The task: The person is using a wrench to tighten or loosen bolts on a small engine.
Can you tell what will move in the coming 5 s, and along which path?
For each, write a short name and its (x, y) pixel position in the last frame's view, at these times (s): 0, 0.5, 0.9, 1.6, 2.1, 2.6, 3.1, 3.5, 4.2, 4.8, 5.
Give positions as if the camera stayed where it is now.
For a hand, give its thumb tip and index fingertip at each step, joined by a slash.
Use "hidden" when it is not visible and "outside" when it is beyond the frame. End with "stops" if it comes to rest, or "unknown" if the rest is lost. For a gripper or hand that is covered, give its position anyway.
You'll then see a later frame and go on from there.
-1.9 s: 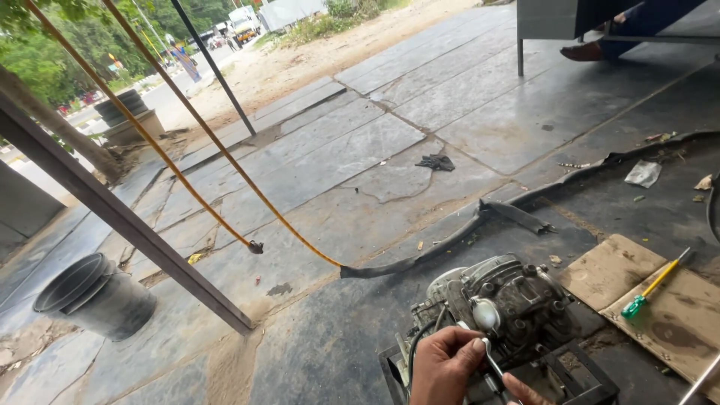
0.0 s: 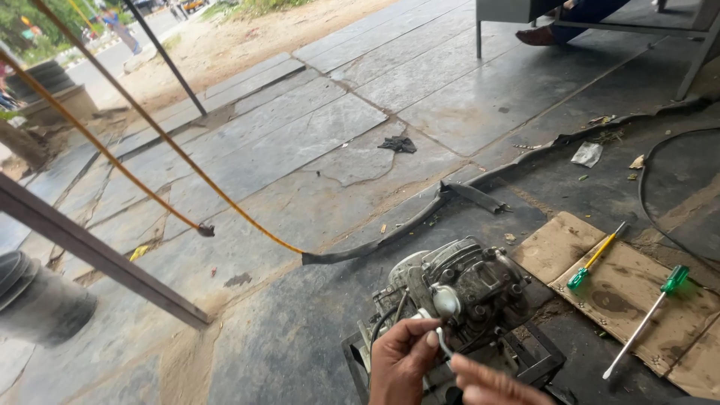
silver ring wrench: (459, 369) (470, 278) (501, 369) (520, 370) (453, 269) (467, 372) (468, 366) (509, 331) (466, 364) (507, 355) (477, 290)

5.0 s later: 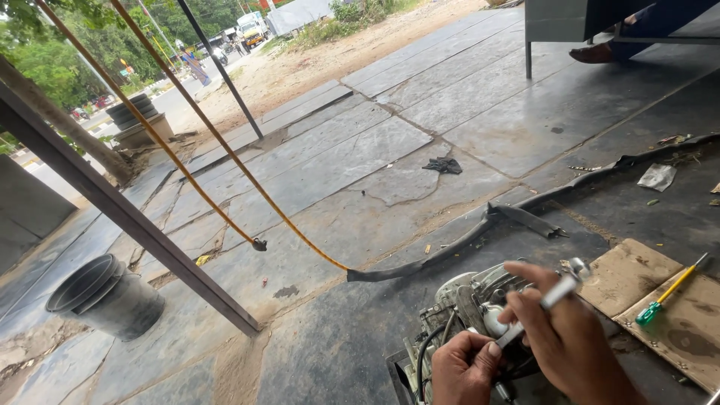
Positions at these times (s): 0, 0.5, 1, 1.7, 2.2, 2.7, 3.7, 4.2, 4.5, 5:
silver ring wrench: (538, 306) (533, 378) (525, 392) (534, 292) (526, 386) (525, 386) (523, 395) (530, 399) (574, 348) (546, 316)
right hand: (518, 294)/(513, 273) (546, 391)/(526, 363) outside/(511, 377) (512, 280)/(507, 268) unknown

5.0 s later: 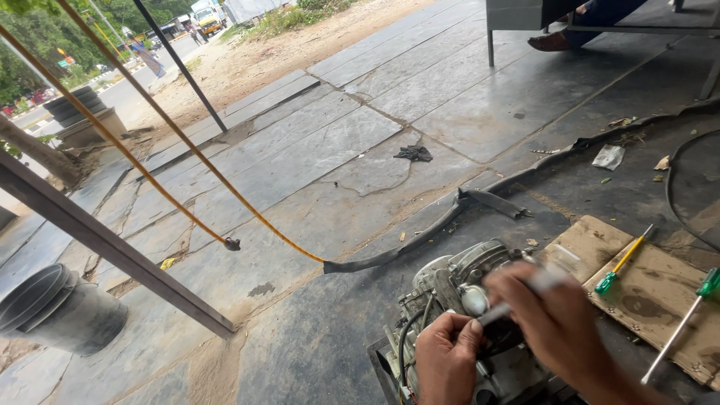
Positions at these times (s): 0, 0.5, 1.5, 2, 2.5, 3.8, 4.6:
silver ring wrench: (520, 295) (505, 378) (512, 370) (503, 371) (505, 278) (523, 297) (494, 366)
right hand: (511, 284)/(498, 296) (510, 382)/(502, 365) unknown

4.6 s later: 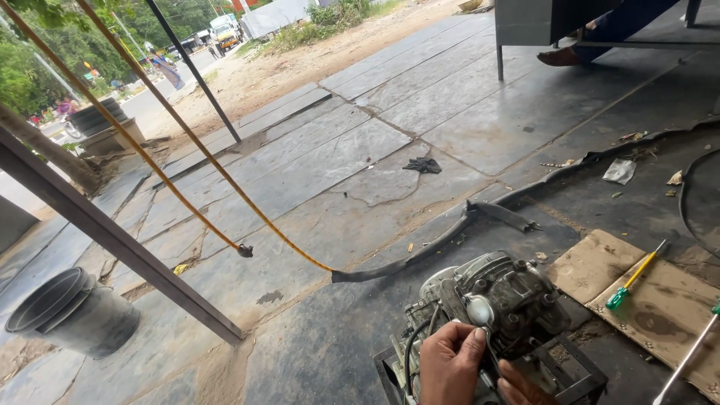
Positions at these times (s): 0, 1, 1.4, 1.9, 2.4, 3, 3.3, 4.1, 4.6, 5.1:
silver ring wrench: (503, 380) (492, 276) (532, 371) (509, 376) (513, 381) (506, 289) (521, 295) (545, 332) (555, 348) (561, 359)
right hand: (510, 389)/(507, 363) (465, 261)/(459, 257) (526, 374)/(515, 348) unknown

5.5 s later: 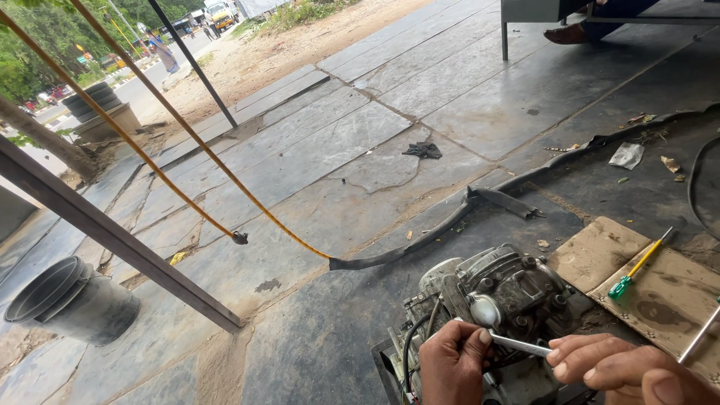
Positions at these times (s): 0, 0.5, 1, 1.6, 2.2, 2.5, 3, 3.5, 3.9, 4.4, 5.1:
silver ring wrench: (567, 359) (566, 364) (566, 370) (567, 371) (564, 361) (564, 358) (518, 294) (535, 318) (539, 320) (539, 321) (545, 326)
right hand: (651, 364)/(597, 372) (626, 391)/(603, 378) (607, 399)/(608, 384) (593, 398)/(599, 390) (613, 392)/(582, 361) (600, 370)/(571, 354) (527, 261)/(507, 250) (637, 289)/(557, 319) (599, 276)/(571, 318) (600, 284)/(568, 321) (614, 317)/(572, 318)

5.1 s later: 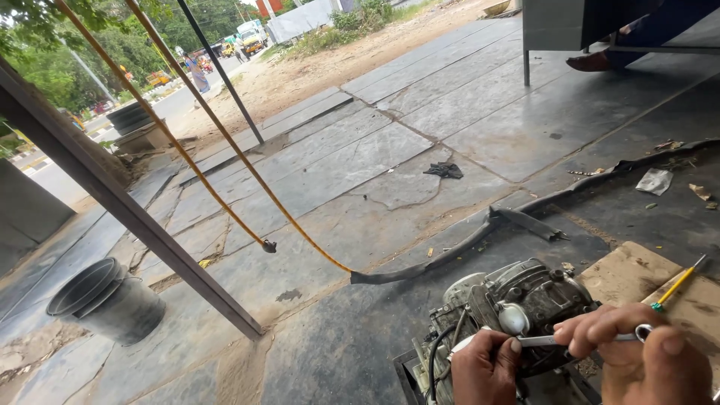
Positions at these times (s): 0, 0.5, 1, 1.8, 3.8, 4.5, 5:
silver ring wrench: (575, 337) (556, 320) (569, 333) (558, 338) (546, 324) (453, 247) (432, 259)
left hand: (513, 339)/(511, 347) (509, 341)/(507, 344) (509, 341)/(504, 341) (484, 312)/(487, 307) (485, 308)/(489, 306) (487, 309)/(487, 307) (482, 307)/(482, 307)
right hand: (646, 328)/(603, 329) (579, 299)/(554, 299) (597, 318)/(566, 308) (596, 342)/(570, 317) (605, 289)/(613, 282) (448, 250)/(462, 233) (431, 271)/(442, 283)

